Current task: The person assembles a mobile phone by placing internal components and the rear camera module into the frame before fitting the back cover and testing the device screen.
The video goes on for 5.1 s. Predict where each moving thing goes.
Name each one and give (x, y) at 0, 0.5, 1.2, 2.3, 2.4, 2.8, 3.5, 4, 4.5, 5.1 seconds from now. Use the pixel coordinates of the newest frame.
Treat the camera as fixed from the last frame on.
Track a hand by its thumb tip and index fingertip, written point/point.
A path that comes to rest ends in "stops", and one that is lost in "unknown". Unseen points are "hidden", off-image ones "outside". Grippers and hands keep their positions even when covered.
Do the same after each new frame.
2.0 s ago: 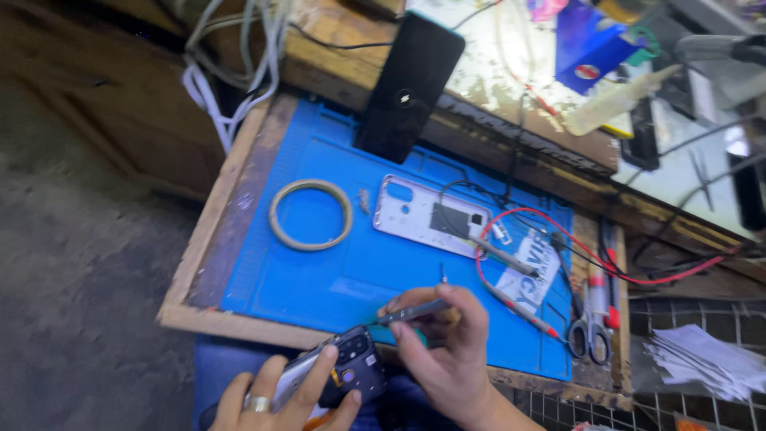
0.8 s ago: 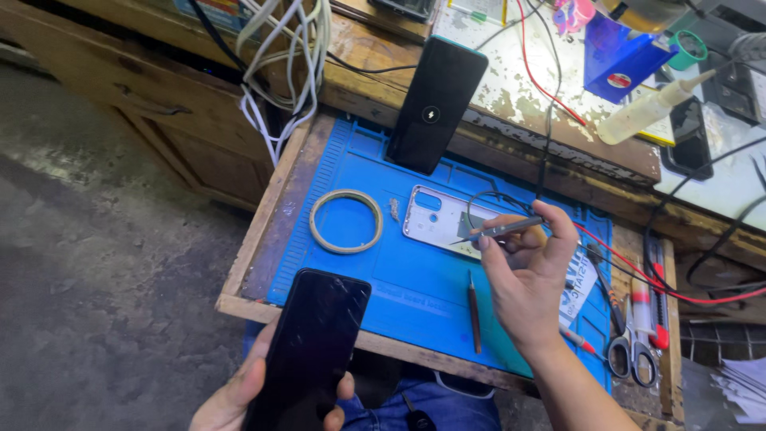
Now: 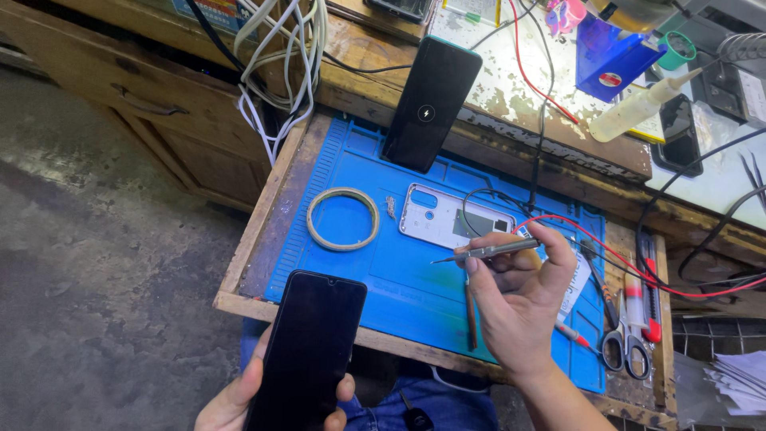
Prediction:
black smartphone without back cover: (308, 356) (313, 358) (337, 377) (330, 378) stops
gray precision screwdriver: (491, 250) (486, 258) (451, 316) (410, 335) (410, 336) (404, 337) (370, 339) (374, 334) (367, 332) hidden
left hand: (255, 357)/(311, 306) (258, 364)/(315, 311) (358, 412)/(376, 382) (357, 407)/(373, 384) (357, 407)/(373, 384) (357, 409)/(374, 386) (355, 401)/(365, 381) (351, 408)/(344, 386) stops
right hand: (471, 267)/(529, 226) (466, 274)/(522, 233) (434, 332)/(491, 294) (399, 351)/(435, 321) (399, 351)/(435, 323) (399, 350)/(418, 322) (386, 374)/(385, 347) (383, 366)/(398, 348) (381, 375)/(386, 351) (385, 362)/(384, 341)

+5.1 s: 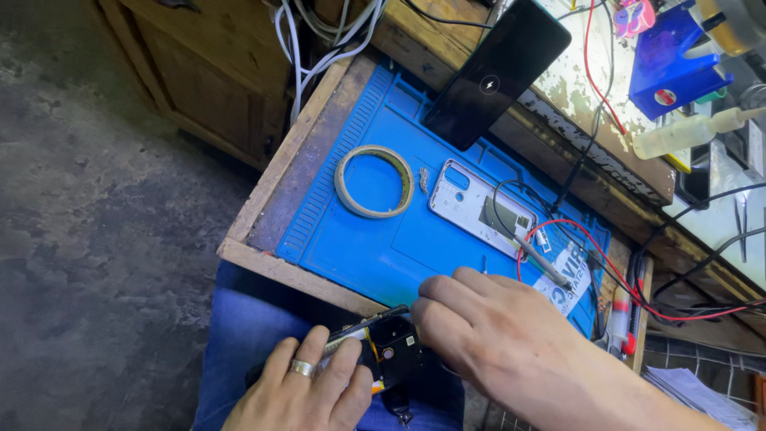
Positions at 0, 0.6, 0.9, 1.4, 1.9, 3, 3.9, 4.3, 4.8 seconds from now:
black smartphone without back cover: (345, 357) (347, 357) (346, 360) (345, 353) (342, 354) (353, 354) (356, 339) (365, 342) (362, 341)
gray precision screwdriver: hidden hidden hidden hidden hidden outside hidden hidden (479, 372)
left hand: (363, 395)/(360, 366) (366, 394)/(360, 366) (364, 395)/(358, 366) (359, 397)/(358, 364) (364, 394)/(358, 363) (290, 354)/(384, 324) (302, 339)/(377, 317) (317, 338)/(395, 332) (317, 337)/(391, 325)
right hand: (438, 357)/(441, 335) (431, 352)/(448, 338) (443, 363)/(444, 343) (444, 369)/(442, 352) (443, 353)/(447, 339) (449, 356)/(431, 352) (457, 348)/(443, 336) (457, 350)/(445, 336) (446, 382)/(432, 332)

